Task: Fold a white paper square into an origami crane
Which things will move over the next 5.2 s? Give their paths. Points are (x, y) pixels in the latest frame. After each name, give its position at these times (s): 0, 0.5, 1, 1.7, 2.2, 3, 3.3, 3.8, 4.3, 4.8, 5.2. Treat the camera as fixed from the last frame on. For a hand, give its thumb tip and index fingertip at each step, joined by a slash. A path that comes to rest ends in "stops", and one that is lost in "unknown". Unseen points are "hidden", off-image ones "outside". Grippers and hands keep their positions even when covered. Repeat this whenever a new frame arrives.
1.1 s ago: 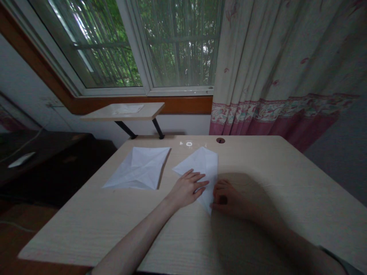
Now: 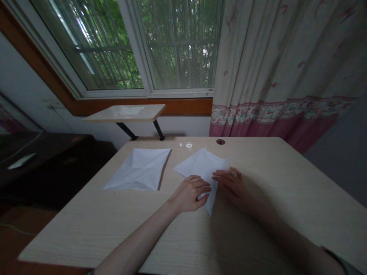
left hand: (208, 195)/(213, 192) (206, 194)/(211, 193) (214, 214)/(213, 190) (200, 178)/(197, 179) (198, 177)/(201, 165) (208, 188)/(209, 178) (205, 186)/(213, 181) (204, 184)/(209, 179) (204, 190)/(212, 185) (204, 191)/(212, 186) (202, 187)/(207, 181)
right hand: (225, 184)/(213, 179) (221, 183)/(221, 186) (223, 179)/(224, 183) (223, 178)/(223, 182) (221, 179)/(224, 185) (224, 176)/(224, 178) (224, 178)/(222, 178) (223, 182)/(217, 182) (223, 184)/(215, 181) (223, 184)/(217, 176) (220, 186)/(215, 179)

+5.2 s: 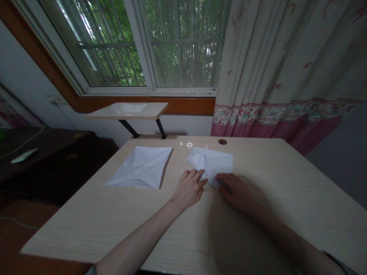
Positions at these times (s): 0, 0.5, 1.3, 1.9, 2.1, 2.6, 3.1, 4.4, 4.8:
white paper square: (211, 167) (213, 166) (213, 167) (214, 167) (217, 170) stops
left hand: (203, 187)/(208, 181) (201, 184)/(206, 178) (201, 186)/(207, 181) (201, 186)/(208, 180) (200, 186)/(209, 181) (202, 189)/(212, 186) (202, 188)/(211, 185) (201, 181)/(199, 180) (205, 189)/(202, 187)
right hand: (221, 186)/(216, 179) (223, 180)/(223, 186) (221, 192)/(222, 192) (220, 189)/(212, 183) (220, 188)/(214, 185) (222, 186)/(219, 188) (221, 185)/(214, 181) (218, 190)/(210, 183) (218, 191)/(211, 183)

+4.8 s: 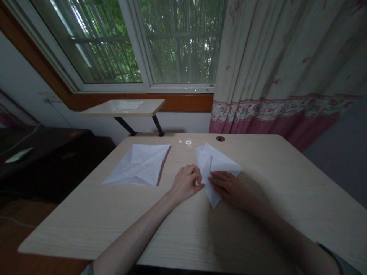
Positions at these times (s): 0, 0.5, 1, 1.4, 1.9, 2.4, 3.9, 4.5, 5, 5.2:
left hand: (203, 186)/(199, 183) (207, 198)/(199, 193) (210, 202)/(201, 197) (212, 215)/(200, 202) (209, 192)/(203, 195) (208, 190)/(206, 192) (204, 193)/(211, 190) (208, 185)/(206, 178) (210, 191)/(208, 181) (208, 187)/(207, 182)
right hand: (216, 187)/(209, 180) (216, 186)/(208, 179) (216, 186)/(208, 180) (216, 186)/(208, 180) (216, 186)/(208, 180) (219, 183)/(210, 180) (221, 179)/(214, 175) (220, 181)/(213, 177) (221, 180)/(214, 175) (217, 189)/(213, 176)

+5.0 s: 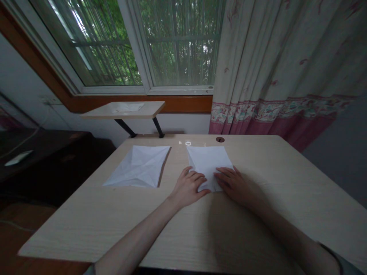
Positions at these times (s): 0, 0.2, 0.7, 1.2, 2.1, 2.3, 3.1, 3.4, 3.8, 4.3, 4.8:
left hand: (210, 192)/(208, 182) (209, 188)/(208, 183) (208, 192)/(206, 178) (197, 178)/(200, 171) (194, 173)/(202, 162) (195, 175)/(205, 167) (203, 183)/(208, 176) (204, 184)/(209, 176) (202, 181)/(207, 175) (194, 175)/(201, 168) (197, 178)/(193, 158)
right hand: (221, 181)/(215, 176) (217, 190)/(213, 177) (228, 185)/(219, 178) (232, 172)/(232, 174) (228, 170)/(234, 157) (226, 171)/(230, 159) (218, 183)/(211, 170) (216, 184)/(210, 172) (217, 178)/(212, 167) (216, 169)/(213, 161) (218, 167)/(220, 156)

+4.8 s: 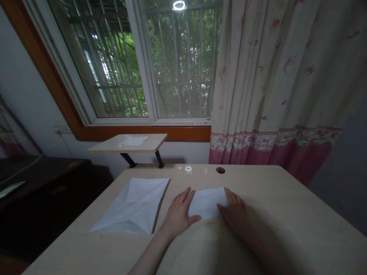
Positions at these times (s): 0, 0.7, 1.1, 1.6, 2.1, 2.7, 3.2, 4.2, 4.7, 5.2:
white paper square: (207, 203) (208, 202) (207, 202) (209, 201) (209, 201) (214, 204) (216, 218) (215, 222) (213, 223) (210, 228)
left hand: (199, 219)/(195, 193) (200, 217)/(197, 193) (199, 216)/(198, 195) (198, 215)/(196, 193) (190, 202)/(181, 180) (180, 195)/(187, 188) (207, 223)/(203, 203) (210, 244)/(205, 204) (212, 236)/(208, 202) (189, 197)/(190, 188)
right hand: (222, 204)/(223, 189) (222, 203)/(227, 185) (223, 201)/(224, 185) (227, 199)/(227, 185) (233, 198)/(234, 187) (250, 187)/(241, 188) (235, 192)/(233, 196) (231, 195)/(223, 203) unknown

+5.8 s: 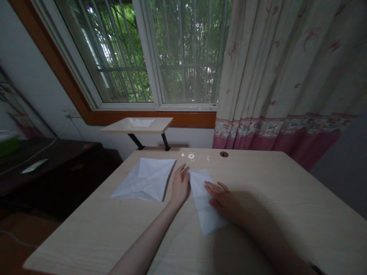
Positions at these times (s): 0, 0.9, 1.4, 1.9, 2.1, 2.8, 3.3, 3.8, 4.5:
white paper square: (207, 199) (210, 191) (210, 182) (210, 179) (212, 181) (212, 184) (213, 186) stops
left hand: (187, 172)/(186, 165) (189, 181)/(196, 176) (193, 180)/(198, 177) (193, 175)/(195, 174) (191, 175)/(194, 173) (195, 178)/(201, 172) (196, 180)/(199, 179) (198, 183)/(200, 183) (197, 183)/(202, 180)
right hand: (209, 201)/(202, 188) (219, 196)/(208, 193) (218, 194)/(212, 186) (224, 183)/(221, 182) (232, 177)/(227, 174) (231, 178)/(225, 173) (229, 177)/(227, 177) (226, 183)/(223, 183) (227, 182)/(224, 178)

